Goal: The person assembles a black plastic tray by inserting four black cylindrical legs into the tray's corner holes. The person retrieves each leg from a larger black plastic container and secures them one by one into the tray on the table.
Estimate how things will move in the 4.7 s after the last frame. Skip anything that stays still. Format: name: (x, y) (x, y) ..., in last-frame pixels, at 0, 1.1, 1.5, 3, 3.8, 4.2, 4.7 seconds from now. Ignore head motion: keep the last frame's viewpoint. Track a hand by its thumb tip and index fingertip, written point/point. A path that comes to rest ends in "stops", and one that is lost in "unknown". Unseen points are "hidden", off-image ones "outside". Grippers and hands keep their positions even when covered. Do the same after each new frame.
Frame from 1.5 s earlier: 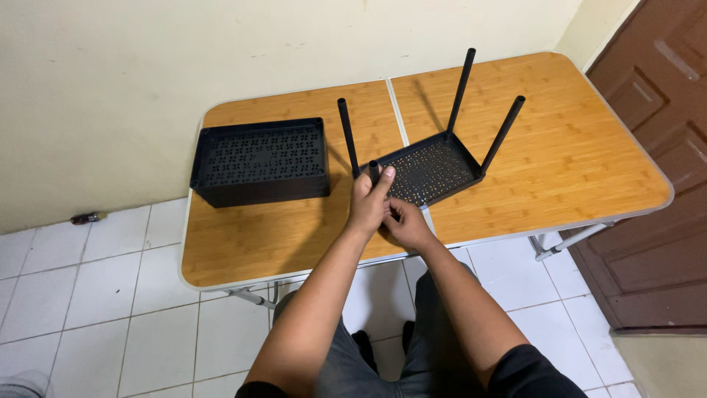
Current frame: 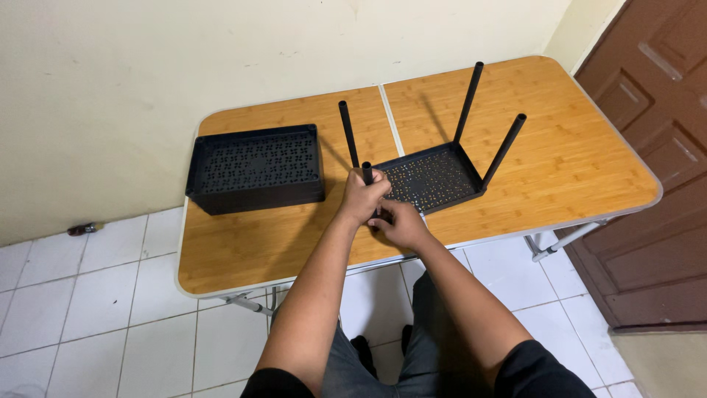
left hand: (386, 183)/(370, 194) (380, 172)/(381, 180) (383, 178)/(379, 192) (382, 178)/(373, 192) (383, 173)/(376, 176) (379, 174)/(379, 183) (379, 178)/(373, 191)

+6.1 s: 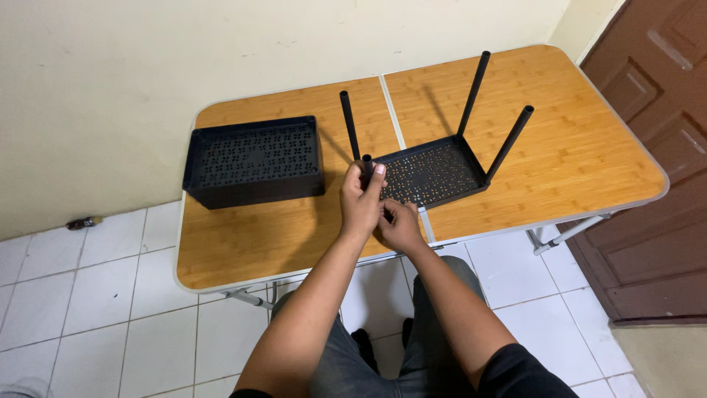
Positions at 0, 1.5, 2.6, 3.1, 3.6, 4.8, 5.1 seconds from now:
left hand: (380, 168)/(379, 174) (378, 174)/(377, 185) (392, 169)/(376, 188) (388, 178)/(373, 189) (390, 169)/(379, 185) (390, 165)/(376, 186) (390, 168)/(374, 188)

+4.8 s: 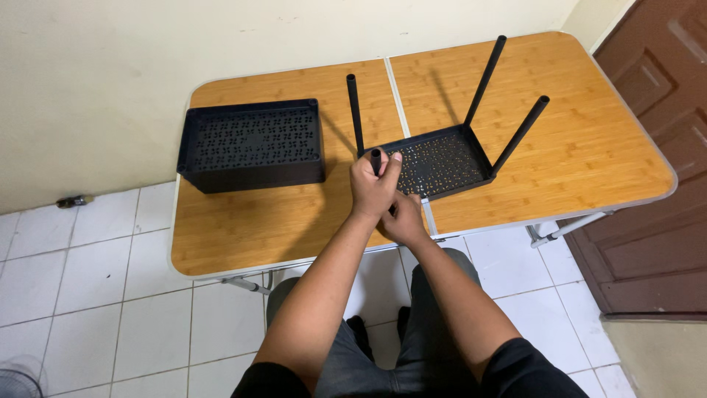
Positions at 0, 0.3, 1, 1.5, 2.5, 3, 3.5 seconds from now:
black perforated tray with legs: (431, 164) (430, 165) (431, 166) (433, 168) (436, 192) stops
black cylindrical leg: (380, 179) (379, 180) (375, 178) (376, 177) (384, 195) stops
left hand: (397, 155)/(382, 177) (396, 158)/(379, 179) (390, 161)/(386, 175) (393, 159)/(385, 173) (376, 204)/(351, 166) (351, 225)/(319, 183) (310, 225)/(276, 190)
right hand: (381, 209)/(378, 202) (375, 209)/(379, 203) (370, 207)/(381, 206) (373, 208)/(379, 199) (387, 210)/(398, 177) (383, 226)/(393, 194) (337, 232)/(344, 199)

